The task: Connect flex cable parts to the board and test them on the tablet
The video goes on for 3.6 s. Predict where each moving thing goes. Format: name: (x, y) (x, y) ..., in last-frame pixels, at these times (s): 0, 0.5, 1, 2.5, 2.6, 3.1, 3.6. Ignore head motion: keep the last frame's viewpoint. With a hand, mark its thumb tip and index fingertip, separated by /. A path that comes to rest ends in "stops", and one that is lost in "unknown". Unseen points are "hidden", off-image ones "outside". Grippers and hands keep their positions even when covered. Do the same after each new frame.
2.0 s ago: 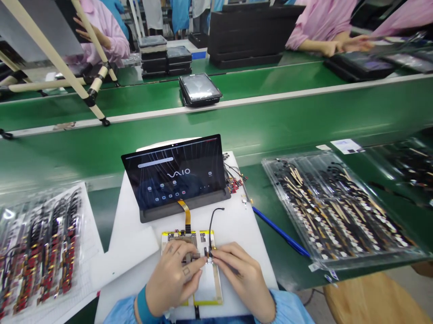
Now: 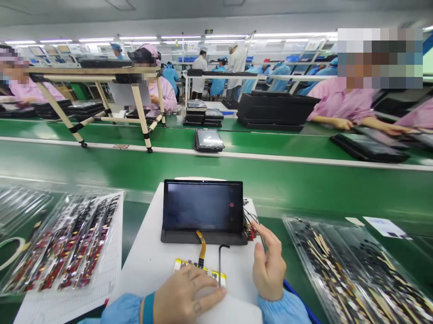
white foam sheet: (231, 312) (227, 298) (228, 297) (231, 309) (230, 309) (227, 308) (217, 313)
black flex cable: (220, 264) (220, 264) (220, 264) (220, 264) (220, 264) (231, 269) (219, 263)
left hand: (214, 323)/(227, 290) (215, 308)/(223, 304) (214, 306)/(223, 302) (209, 309)/(220, 303) (209, 311)/(221, 303) outside/(219, 301) (199, 319)/(211, 311)
right hand: (258, 243)/(255, 223) (262, 245)/(259, 230) (261, 246)/(255, 234) (237, 252)/(232, 253) (234, 250)/(230, 252) (245, 257)/(237, 256) (235, 254)/(230, 249)

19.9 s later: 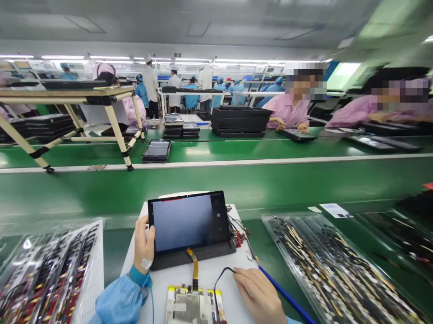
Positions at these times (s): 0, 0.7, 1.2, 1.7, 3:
left hand: (151, 224)/(151, 216) (142, 224)/(141, 215) (143, 226)/(143, 218) (144, 227)/(144, 219) outside
right hand: (241, 277)/(232, 277) (219, 271)/(212, 255) (218, 260)/(215, 240) (221, 265)/(217, 242) (234, 253)/(227, 246)

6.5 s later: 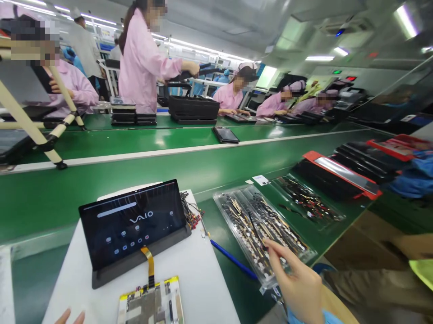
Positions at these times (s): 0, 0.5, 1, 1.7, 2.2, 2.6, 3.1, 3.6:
black flex cable: (256, 230) (180, 272) (166, 265) (163, 265) (165, 268) (159, 286) stops
right hand: (269, 251)/(261, 239) (193, 310)/(188, 308) (186, 312)/(180, 311) (184, 312)/(178, 314) (181, 310)/(176, 311) unknown

